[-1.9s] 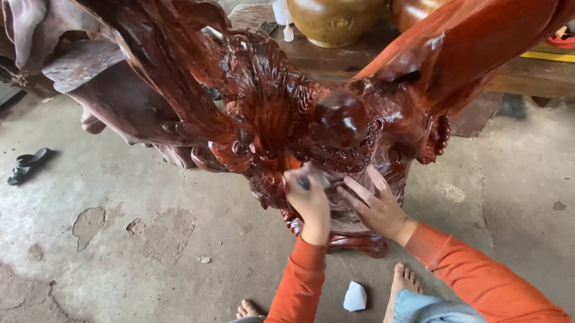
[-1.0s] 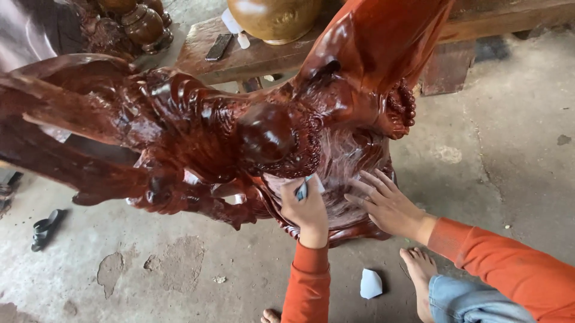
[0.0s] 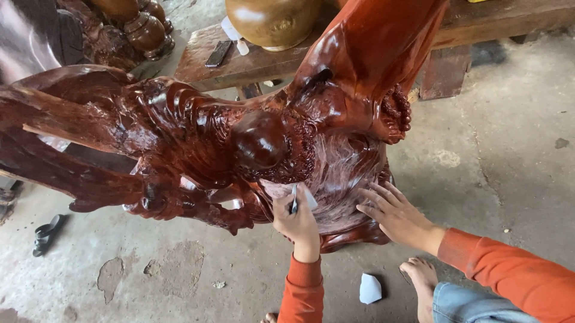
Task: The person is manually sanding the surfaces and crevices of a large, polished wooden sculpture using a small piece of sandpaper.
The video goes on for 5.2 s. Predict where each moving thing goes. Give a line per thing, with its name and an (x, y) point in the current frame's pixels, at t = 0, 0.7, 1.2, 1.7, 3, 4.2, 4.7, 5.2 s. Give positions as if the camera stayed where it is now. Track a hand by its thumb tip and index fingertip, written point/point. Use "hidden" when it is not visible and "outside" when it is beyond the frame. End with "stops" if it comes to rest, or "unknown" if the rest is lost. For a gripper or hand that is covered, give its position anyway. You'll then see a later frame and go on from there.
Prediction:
small folded gray-blue sandpaper: (301, 199) (286, 219) (324, 196) (308, 194) (318, 177) (322, 163) (317, 183) (317, 190)
left hand: (295, 187)/(296, 196) (286, 207)/(285, 213) (319, 216)/(309, 201) (214, 214)/(160, 206) (217, 207)/(218, 201) (220, 208)/(210, 197) (222, 204)/(218, 195) (219, 205)/(217, 199)
right hand: (384, 218)/(360, 208) (379, 220)/(359, 209) (327, 175)/(327, 171) (309, 183)/(320, 182) (318, 162)/(318, 163) (319, 149)/(324, 154) (307, 181)/(310, 179) (312, 181)/(310, 178)

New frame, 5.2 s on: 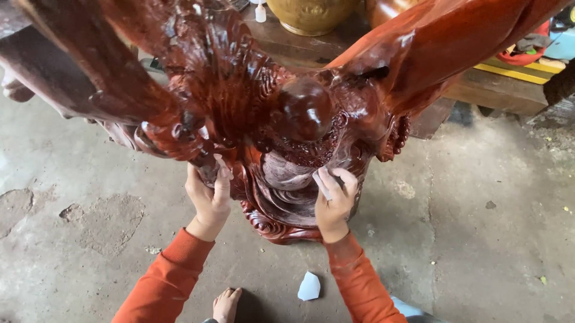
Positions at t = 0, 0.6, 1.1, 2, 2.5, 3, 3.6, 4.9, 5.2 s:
small folded gray-blue sandpaper: (323, 183) (334, 174) (327, 185) (316, 185) (322, 183) (343, 169) (314, 187) (318, 182) (312, 182)
right hand: (319, 173)/(320, 169) (331, 162)/(331, 157) (323, 175)/(321, 172) (310, 193)/(299, 181) (317, 194)/(308, 181) (336, 171)/(336, 163) (306, 193)/(301, 185) (312, 172)/(312, 169) (308, 171)/(311, 169)

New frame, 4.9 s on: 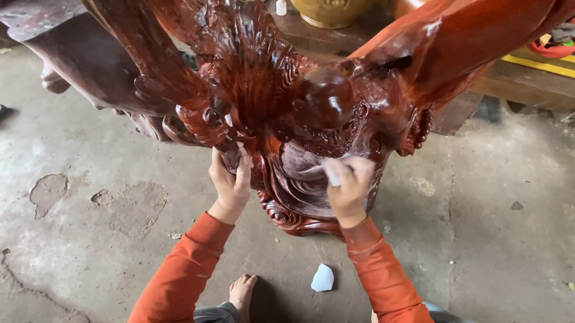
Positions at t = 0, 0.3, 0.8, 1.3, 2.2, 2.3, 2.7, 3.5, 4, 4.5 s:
small folded gray-blue sandpaper: (333, 171) (328, 171) (345, 164) (348, 168) (315, 200) (336, 191) (333, 186) (338, 185) (349, 174) (354, 170)
left hand: (245, 155)/(242, 145) (244, 154)/(242, 143) (243, 153)/(240, 144) (240, 153)/(239, 144) (242, 155)/(240, 145) (243, 154)/(241, 144) (244, 155)/(241, 144) (242, 157)/(238, 145) (231, 160)/(225, 145) (227, 159)/(222, 145)
right hand: (327, 161)/(328, 158) (324, 161)/(326, 158) (338, 156)/(343, 156) (341, 161)/(342, 156) (305, 196)/(307, 191) (318, 179)/(320, 181) (313, 175)/(321, 191) (320, 172)/(328, 177) (341, 162)/(340, 168) (352, 162)/(355, 162)

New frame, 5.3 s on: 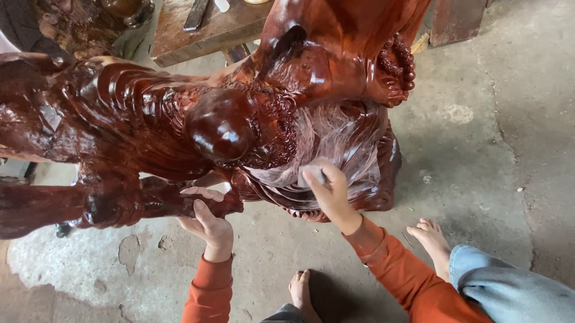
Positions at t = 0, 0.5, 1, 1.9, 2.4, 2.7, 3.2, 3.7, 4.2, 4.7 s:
small folded gray-blue sandpaper: (310, 175) (311, 178) (317, 172) (320, 166) (316, 162) (316, 172) (321, 167) (321, 150) (323, 138) (326, 144)
right hand: (303, 172)/(300, 175) (301, 169)/(301, 172) (302, 161)/(303, 167) (306, 156)/(307, 160) (311, 148)/(311, 150) (311, 164)/(309, 165) (314, 156)/(309, 158) (316, 137)/(312, 137) (315, 127)/(314, 126) (322, 132)/(315, 131)

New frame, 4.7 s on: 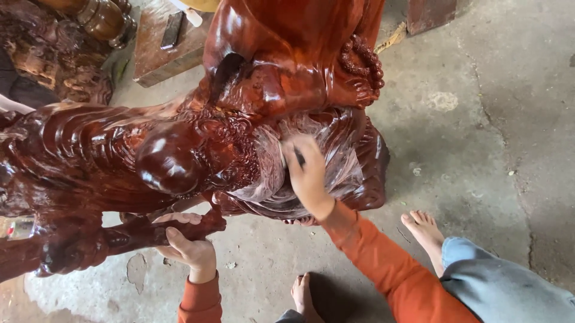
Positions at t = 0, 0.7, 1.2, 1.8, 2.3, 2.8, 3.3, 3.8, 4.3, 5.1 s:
small folded gray-blue sandpaper: (295, 156) (294, 168) (284, 185) (287, 170) (281, 179) (278, 197) (284, 203) (296, 178) (294, 189) (299, 191)
left hand: (169, 226)/(173, 218) (170, 226)/(173, 219) (174, 224)/(174, 216) (178, 223)/(172, 211) (174, 226)/(171, 214) (179, 221)/(173, 212) (186, 219)/(182, 216) (186, 218)/(184, 216) (185, 220)/(182, 218) (183, 223)/(174, 213)
right hand: (288, 145)/(283, 144) (288, 157)/(285, 163) (270, 177)/(272, 177) (281, 159)/(285, 159) (269, 166)/(276, 166) (266, 190)/(276, 194) (275, 197)/(278, 199) (285, 167)/(291, 165) (285, 182)/(291, 180) (288, 182)/(294, 184)

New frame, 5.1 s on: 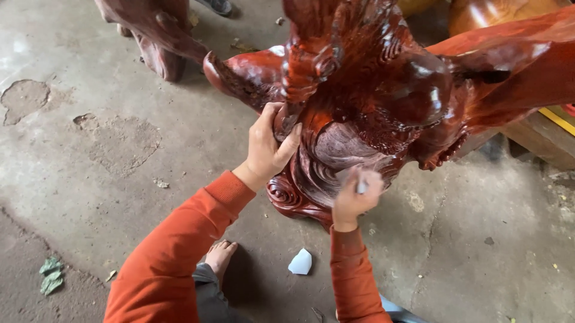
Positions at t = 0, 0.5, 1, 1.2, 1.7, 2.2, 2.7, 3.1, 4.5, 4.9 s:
small folded gray-blue sandpaper: (356, 183) (341, 185) (359, 179) (339, 181) (345, 182) (359, 181) (354, 184) (366, 172) (333, 182) (358, 180)
left hand: (300, 125)/(291, 108) (301, 127)/(291, 110) (302, 129)/(292, 110) (303, 129)/(293, 110) (368, 231)/(369, 206) (243, 261)/(240, 243) (242, 281)/(246, 240) (222, 299)/(228, 271) unknown
right hand: (356, 170)/(357, 175) (335, 176)/(335, 174) (356, 159)/(358, 164) (333, 162)/(332, 165) (348, 170)/(351, 171) (361, 170)/(364, 172) (357, 172)/(362, 173) (364, 160)/(370, 166) (330, 169)/(334, 174) (357, 170)/(361, 174)

